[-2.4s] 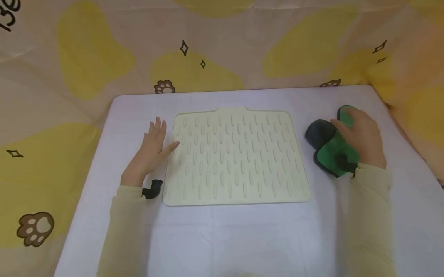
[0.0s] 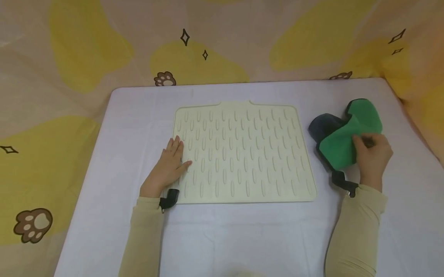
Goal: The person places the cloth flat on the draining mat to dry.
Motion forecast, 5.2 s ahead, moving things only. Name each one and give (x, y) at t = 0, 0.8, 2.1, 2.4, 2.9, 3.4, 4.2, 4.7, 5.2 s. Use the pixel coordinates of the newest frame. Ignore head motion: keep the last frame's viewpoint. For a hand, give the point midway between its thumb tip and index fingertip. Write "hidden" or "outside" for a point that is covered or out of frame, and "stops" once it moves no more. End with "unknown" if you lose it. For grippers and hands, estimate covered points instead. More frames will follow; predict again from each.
green cloth with dark trim: (347, 135) (335, 136) (315, 135) (311, 135) (304, 136) (296, 138) (264, 139) (247, 132) (240, 143)
right hand: (356, 136) (354, 126) (337, 122) (331, 122) (324, 122) (316, 125) (279, 123) (263, 114) (251, 126)

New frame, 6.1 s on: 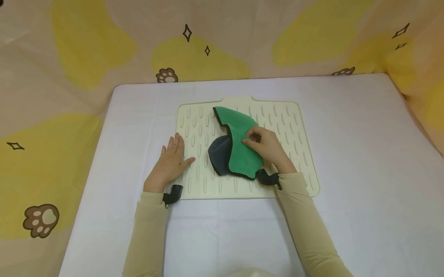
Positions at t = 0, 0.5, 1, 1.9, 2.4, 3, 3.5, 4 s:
green cloth with dark trim: (237, 145) (238, 145) (239, 145) (239, 143) (234, 150) (233, 151) stops
right hand: (242, 141) (243, 141) (254, 119) (247, 113) (267, 132) (272, 138) (275, 124) (270, 129)

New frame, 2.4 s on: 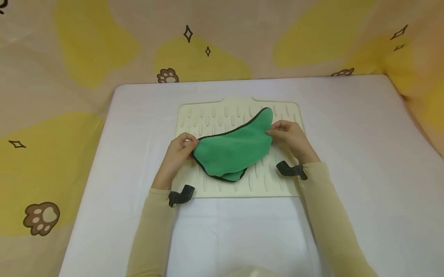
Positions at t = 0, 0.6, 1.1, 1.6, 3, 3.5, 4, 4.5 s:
green cloth with dark trim: (234, 149) (233, 150) (232, 151) (232, 153) (231, 148) (233, 147) (239, 148) (247, 153)
left hand: (194, 142) (196, 132) (195, 137) (196, 147) (187, 131) (187, 131) (194, 135) (203, 157)
right hand: (266, 132) (271, 137) (274, 124) (269, 129) (274, 135) (279, 129) (286, 126) (289, 123)

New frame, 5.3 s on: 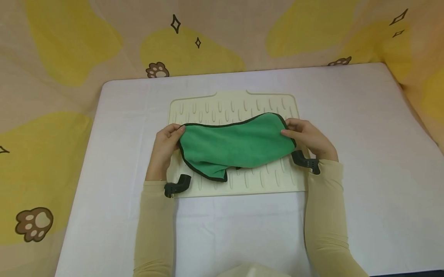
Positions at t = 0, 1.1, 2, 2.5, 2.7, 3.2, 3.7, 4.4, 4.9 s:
green cloth with dark trim: (235, 145) (237, 144) (228, 141) (231, 136) (230, 132) stops
left hand: (182, 129) (182, 136) (177, 125) (183, 113) (182, 111) (183, 108) (183, 135) (183, 144) (182, 148)
right hand: (279, 132) (288, 135) (276, 124) (279, 119) (277, 115) (277, 110) (279, 122) (279, 136) (279, 138)

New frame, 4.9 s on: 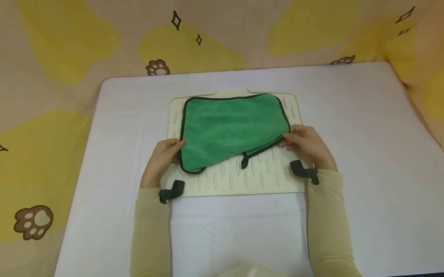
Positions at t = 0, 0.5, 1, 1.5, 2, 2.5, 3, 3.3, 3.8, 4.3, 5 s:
left hand: (183, 147) (186, 149) (183, 145) (182, 143) (183, 144) (179, 157) (177, 160) (179, 162) stops
right hand: (280, 138) (275, 137) (279, 133) (280, 132) (283, 133) (279, 147) (281, 147) (283, 147) (285, 146) (290, 147) (294, 149)

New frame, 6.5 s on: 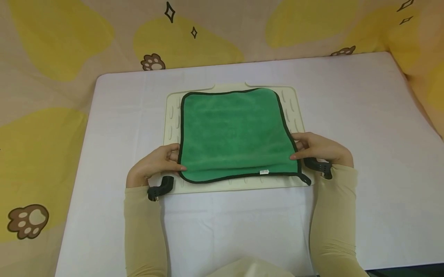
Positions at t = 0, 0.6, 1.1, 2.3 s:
left hand: (184, 162) (186, 152) (184, 132) (182, 101)
right hand: (286, 154) (284, 139) (279, 117) (273, 91)

